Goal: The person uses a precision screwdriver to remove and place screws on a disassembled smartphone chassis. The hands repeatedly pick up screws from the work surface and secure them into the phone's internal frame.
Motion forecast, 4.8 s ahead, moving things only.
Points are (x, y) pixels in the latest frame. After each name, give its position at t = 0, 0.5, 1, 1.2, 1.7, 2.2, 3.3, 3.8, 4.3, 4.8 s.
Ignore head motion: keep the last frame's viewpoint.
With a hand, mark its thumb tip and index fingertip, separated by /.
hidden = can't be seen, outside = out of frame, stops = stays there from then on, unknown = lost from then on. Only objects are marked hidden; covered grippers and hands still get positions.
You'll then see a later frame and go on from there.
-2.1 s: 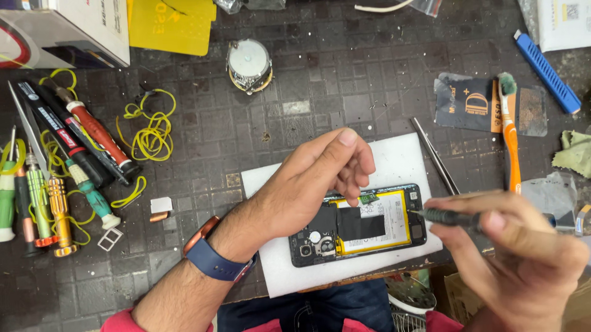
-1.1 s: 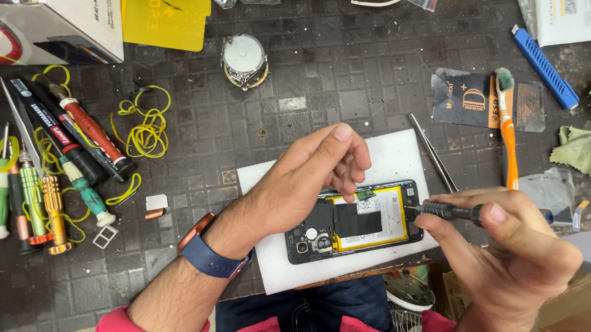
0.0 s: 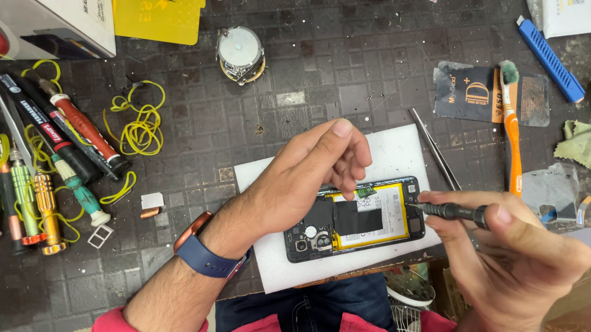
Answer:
black precision screwdriver: (457, 212) (471, 207) (532, 232) (480, 299) (254, 283) (258, 266) (474, 216) (490, 194) (486, 196) (469, 221)
left hand: (336, 122)/(364, 166) (336, 121)/(363, 165) (343, 129)/(357, 164) (328, 127)/(312, 136) (351, 135)/(324, 155) (345, 128)/(318, 150) (338, 128)/(318, 145) (337, 126)/(318, 146) (339, 131)/(320, 148) (339, 126)/(321, 146)
right hand: (438, 216)/(513, 208) (440, 211)/(522, 215) (489, 230)/(506, 214) (416, 269)/(421, 236) (210, 287)/(236, 232) (216, 290)/(241, 230) (446, 211)/(479, 213) (466, 197)/(559, 183) (465, 194)/(550, 185) (449, 214)/(511, 223)

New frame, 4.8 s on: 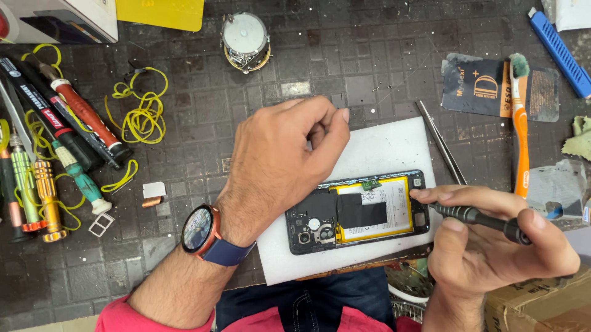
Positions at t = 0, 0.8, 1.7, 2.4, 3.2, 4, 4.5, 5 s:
black precision screwdriver: (475, 217) (469, 206) (468, 206) (475, 205) (478, 204) (474, 202) (482, 199) (512, 199)
right hand: (454, 209)/(519, 219) (437, 199)/(513, 201) (447, 199)/(497, 208) (450, 203)/(528, 210) (456, 206)/(531, 218) (447, 204)/(528, 217) (450, 199)/(540, 211) (486, 203)/(583, 200)

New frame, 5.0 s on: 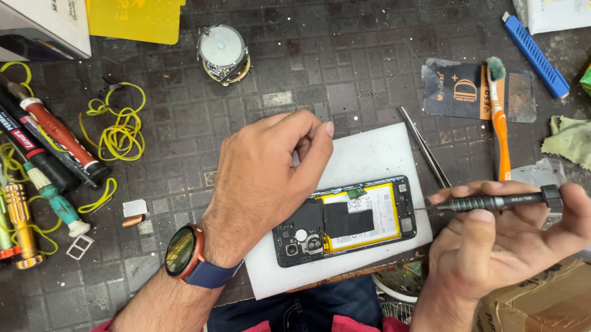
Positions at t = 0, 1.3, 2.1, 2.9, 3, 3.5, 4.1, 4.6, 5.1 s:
black precision screwdriver: (494, 202) (478, 194) (471, 215) (458, 216) (455, 217) (463, 216) (474, 198) (492, 203) (434, 202)
right hand: (469, 207)/(560, 201) (461, 197)/(538, 177) (442, 209)/(528, 220) (429, 217)/(516, 221) (429, 216)/(516, 220) (432, 212)/(518, 214) (445, 202)/(539, 193) (441, 197)/(469, 186) (407, 205)/(423, 198)

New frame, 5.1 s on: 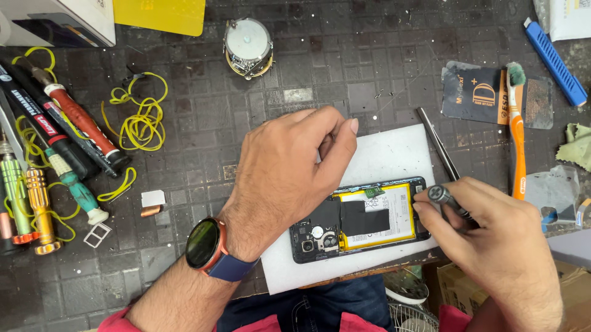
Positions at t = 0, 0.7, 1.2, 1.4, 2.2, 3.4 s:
black precision screwdriver: (452, 205) (426, 197) (465, 170) (448, 132) (451, 77) (457, 59)
small black phone bracket: hidden hidden hidden (425, 113) (422, 80) hidden
right hand: (424, 207)/(440, 200) (414, 212)/(437, 200) (437, 180)/(456, 172) (430, 140)/(447, 134) (427, 87)/(446, 80) (444, 60)/(457, 49)

